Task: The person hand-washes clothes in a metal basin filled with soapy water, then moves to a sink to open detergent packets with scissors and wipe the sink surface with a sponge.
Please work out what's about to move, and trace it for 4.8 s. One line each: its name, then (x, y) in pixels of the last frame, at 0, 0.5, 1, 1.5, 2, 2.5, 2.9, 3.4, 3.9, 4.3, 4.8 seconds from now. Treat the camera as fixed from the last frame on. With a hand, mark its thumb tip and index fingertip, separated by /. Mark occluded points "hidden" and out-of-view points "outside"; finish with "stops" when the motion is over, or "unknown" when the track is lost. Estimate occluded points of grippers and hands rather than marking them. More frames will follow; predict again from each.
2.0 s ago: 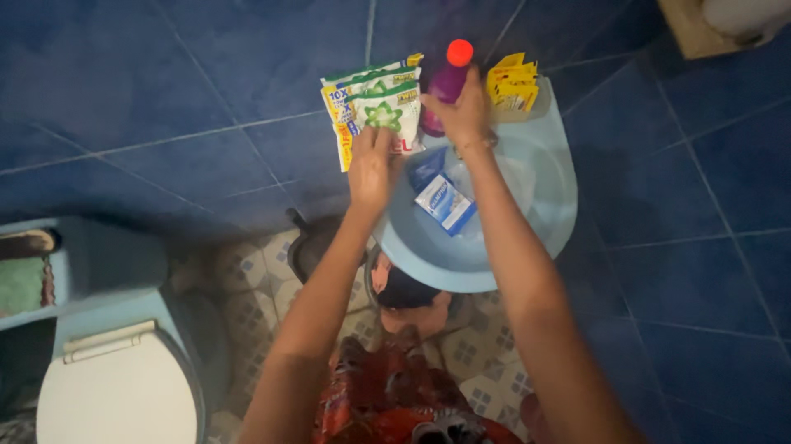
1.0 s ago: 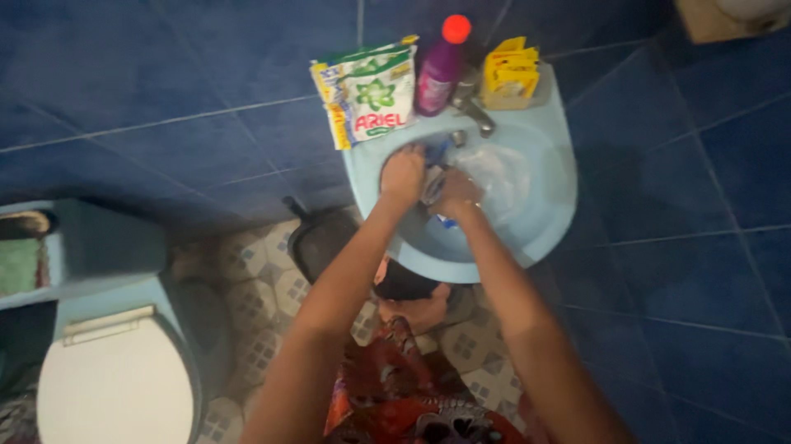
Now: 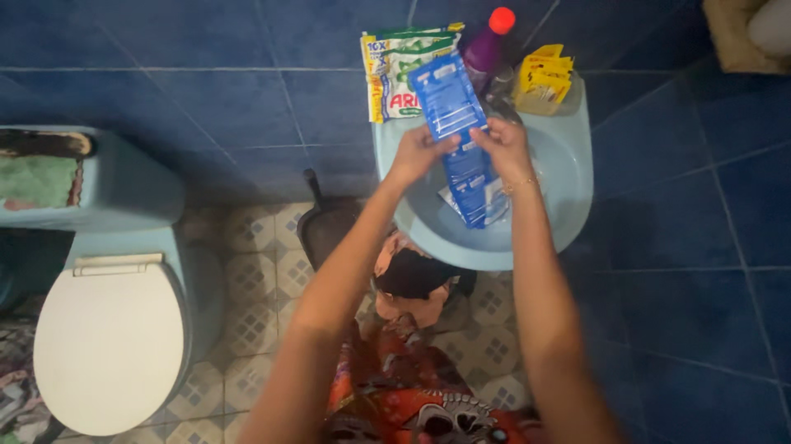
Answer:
red-handled scissors: hidden outside outside outside (9, 175) (164, 131) (425, 166) (508, 176) (543, 158) (536, 161) (545, 194)
blue detergent sachet strip: (459, 136) (389, 151) (388, 179) (388, 179) (388, 179) (388, 179) (418, 150) (458, 155) (487, 165) (474, 181) (481, 183)
left hand: (453, 136)/(452, 129) (352, 135)/(350, 134) (87, 171)/(89, 169) (33, 197)/(10, 190) (58, 167)/(62, 166) (213, 105)/(227, 95) (428, 163)/(440, 171) (448, 162)/(452, 155) (484, 148)/(488, 141) (477, 175)/(491, 140) (481, 182)/(508, 146)
right hand: (471, 133)/(470, 126) (393, 109)/(393, 101) (113, 173)/(101, 170) (82, 200)/(72, 194) (90, 174)/(87, 172) (230, 142)/(220, 133) (446, 171)/(436, 157) (512, 193)/(507, 175) (512, 172)/(531, 153) (516, 180)/(517, 160) (559, 210)/(545, 193)

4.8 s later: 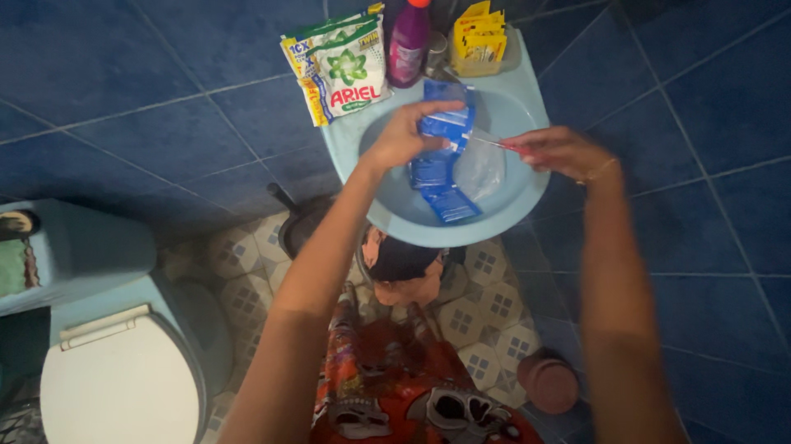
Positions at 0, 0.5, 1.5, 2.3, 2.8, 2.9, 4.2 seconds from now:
red-handled scissors: (509, 147) (503, 145) (494, 148) (485, 152) (540, 119) (518, 115) outside
blue detergent sachet strip: (442, 150) (444, 152) (443, 164) (443, 170) (444, 182) (449, 185) (448, 162)
blue and white detergent sachet: hidden hidden hidden hidden (454, 120) (458, 121) (502, 31)
left hand: (444, 149)/(462, 107) (446, 154)/(464, 111) (445, 153)/(454, 114) (448, 162)/(463, 126) (446, 161)/(462, 114) (452, 164)/(473, 114) (436, 139)/(447, 94)
right hand: (527, 159)/(510, 145) (513, 157)/(496, 140) (496, 163)/(483, 146) (488, 160)/(479, 152) (514, 146)/(516, 123) (502, 140)/(510, 111) (528, 10)/outside

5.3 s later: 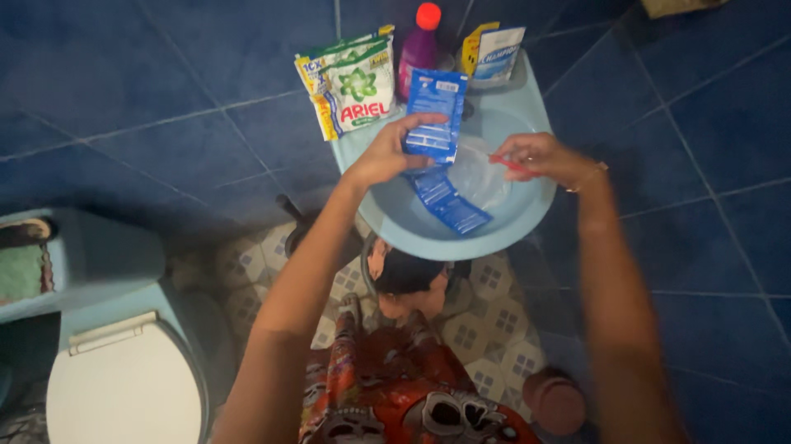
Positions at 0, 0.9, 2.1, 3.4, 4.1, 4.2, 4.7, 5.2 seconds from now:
red-handled scissors: (504, 162) (491, 169) (492, 172) (484, 171) (509, 153) (505, 164) (500, 106) (563, 19)
blue detergent sachet strip: (436, 160) (435, 163) (441, 175) (445, 182) (449, 202) (448, 198) (453, 194) (449, 187)
blue and white detergent sachet: hidden hidden hidden hidden (465, 124) (467, 116) (467, 117) (515, 50)
left hand: (429, 166)/(445, 120) (432, 173)/(447, 125) (427, 174)/(439, 144) (441, 175)/(457, 141) (446, 173)/(460, 128) (448, 168)/(459, 118) (445, 163)/(464, 119) (433, 158)/(444, 102)
right hand: (504, 175)/(495, 158) (497, 186)/(486, 172) (496, 187)/(484, 171) (486, 183)/(487, 169) (517, 169)/(504, 148) (510, 177)/(501, 152) (485, 121)/(497, 99) (546, 32)/(562, 13)

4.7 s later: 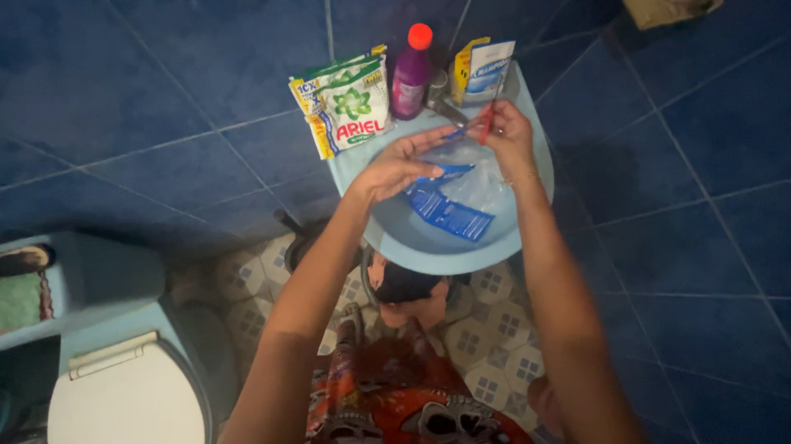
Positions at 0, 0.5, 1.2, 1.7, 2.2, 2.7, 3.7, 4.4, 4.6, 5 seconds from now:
red-handled scissors: (488, 117) (546, 31) (485, 108) (512, 138) (498, 171) (492, 172) (482, 175) (525, 115) (517, 119) (511, 51)
blue detergent sachet strip: (445, 206) (441, 200) (440, 153) (425, 149) (432, 160) (438, 162) (441, 167) (431, 203) (436, 203) (424, 199)
blue and white detergent sachet: (455, 131) (499, 60) (480, 79) stops
blue and white detergent sachet: hidden hidden hidden hidden hidden hidden hidden (470, 134) (463, 128) (482, 71)
left hand: (436, 176)/(453, 132) (424, 172)/(433, 116) (436, 115)/(415, 55) (428, 164)/(435, 120) (434, 176)/(447, 123) (438, 179)/(452, 128) (446, 184)/(461, 134) (452, 192)/(469, 138) (450, 188)/(465, 127) (435, 181)/(442, 129)
right hand: (474, 133)/(485, 111) (530, 45)/(544, 26) (452, 131)/(467, 99) (511, 165)/(502, 139) (504, 197)/(486, 171) (500, 196)/(484, 173) (480, 194)/(470, 171) (509, 137)/(516, 103) (492, 127)/(506, 104) (508, 57)/(509, 48)

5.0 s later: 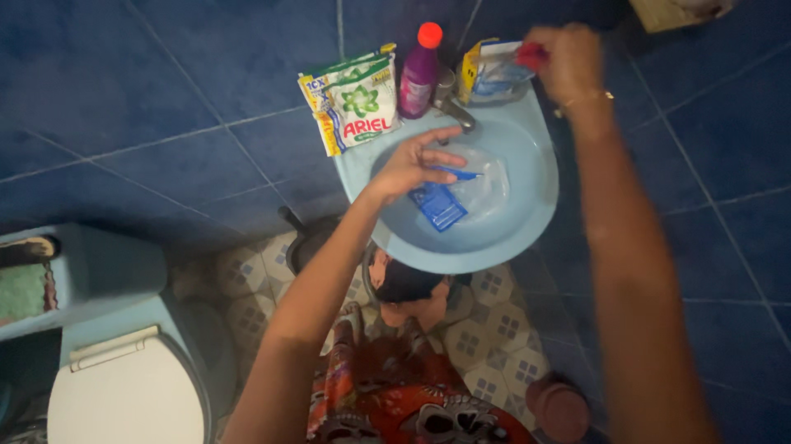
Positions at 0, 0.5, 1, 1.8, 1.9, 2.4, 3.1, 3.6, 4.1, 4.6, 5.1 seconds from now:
red-handled scissors: (533, 55) (527, 72) (516, 95) (527, 169) (527, 169) (522, 171) (514, 174) (510, 177) (500, 178) (517, 167) (561, 99)
blue detergent sachet strip: (439, 200) (438, 197) (470, 130) (449, 159) (451, 159) (455, 159) (457, 167) (456, 177) (458, 187) (455, 197) (447, 196)
blue and white detergent sachet: hidden hidden hidden hidden hidden hidden hidden hidden hidden (481, 139) (508, 125)
left hand: (450, 183)/(460, 130) (454, 159)/(456, 114) (461, 155)/(439, 101) (457, 166)/(470, 119) (462, 169)/(475, 120) (464, 173)/(479, 126) (468, 179)/(484, 134) (470, 184)/(487, 140) (475, 191)/(491, 141) (474, 189)/(486, 132) (460, 181)/(466, 110)
right hand: (529, 61)/(531, 52) (500, 95)/(517, 64) (490, 104)/(500, 85) (524, 198)/(507, 168) (522, 197)/(506, 168) (520, 197)/(501, 172) (511, 199)/(499, 181) (501, 194)/(495, 184) (496, 200)/(493, 188) (512, 190)/(507, 175) (534, 108)/(544, 94)

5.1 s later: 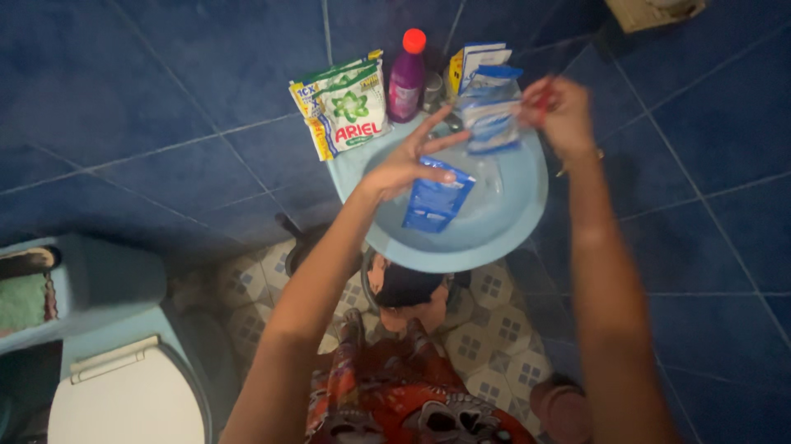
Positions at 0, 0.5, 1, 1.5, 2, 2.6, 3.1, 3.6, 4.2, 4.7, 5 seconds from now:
red-handled scissors: (544, 99) (519, 77) (554, 61) (554, 32) (555, 106) (528, 124) (539, 78) (507, 132) (464, 176) (563, 130) (549, 81)
blue detergent sachet strip: (436, 197) (434, 185) (426, 172) (438, 174) (431, 182) (427, 177) (424, 202) stops
blue and white detergent sachet: (493, 126) (495, 76) (509, 88) (501, 73) (467, 166) (495, 130) (485, 108) (469, 157) (444, 183) (532, 134) (512, 79)
clear plastic bag: (480, 187) (480, 187) (480, 187) (480, 187) (480, 187) (475, 163) (502, 138) (478, 190) (453, 211) (467, 201) (490, 187)
left hand: (448, 182)/(451, 112) (443, 189)/(451, 151) (431, 166)/(433, 142) (446, 169)/(449, 144) (435, 167)/(437, 150) (428, 161)/(431, 155) (455, 167)/(447, 134) (446, 191)/(445, 192) (423, 229)/(424, 226) (427, 211)/(430, 200) (450, 195)/(445, 168)
right hand: (518, 109)/(527, 94) (508, 82)/(512, 74) (530, 66)/(539, 60) (525, 31)/(544, 26) (521, 108)/(542, 102) (513, 133)/(522, 130) (504, 97)/(529, 86) (497, 146)/(504, 132) (447, 181)/(459, 177) (544, 130)/(555, 139) (528, 77)/(540, 72)

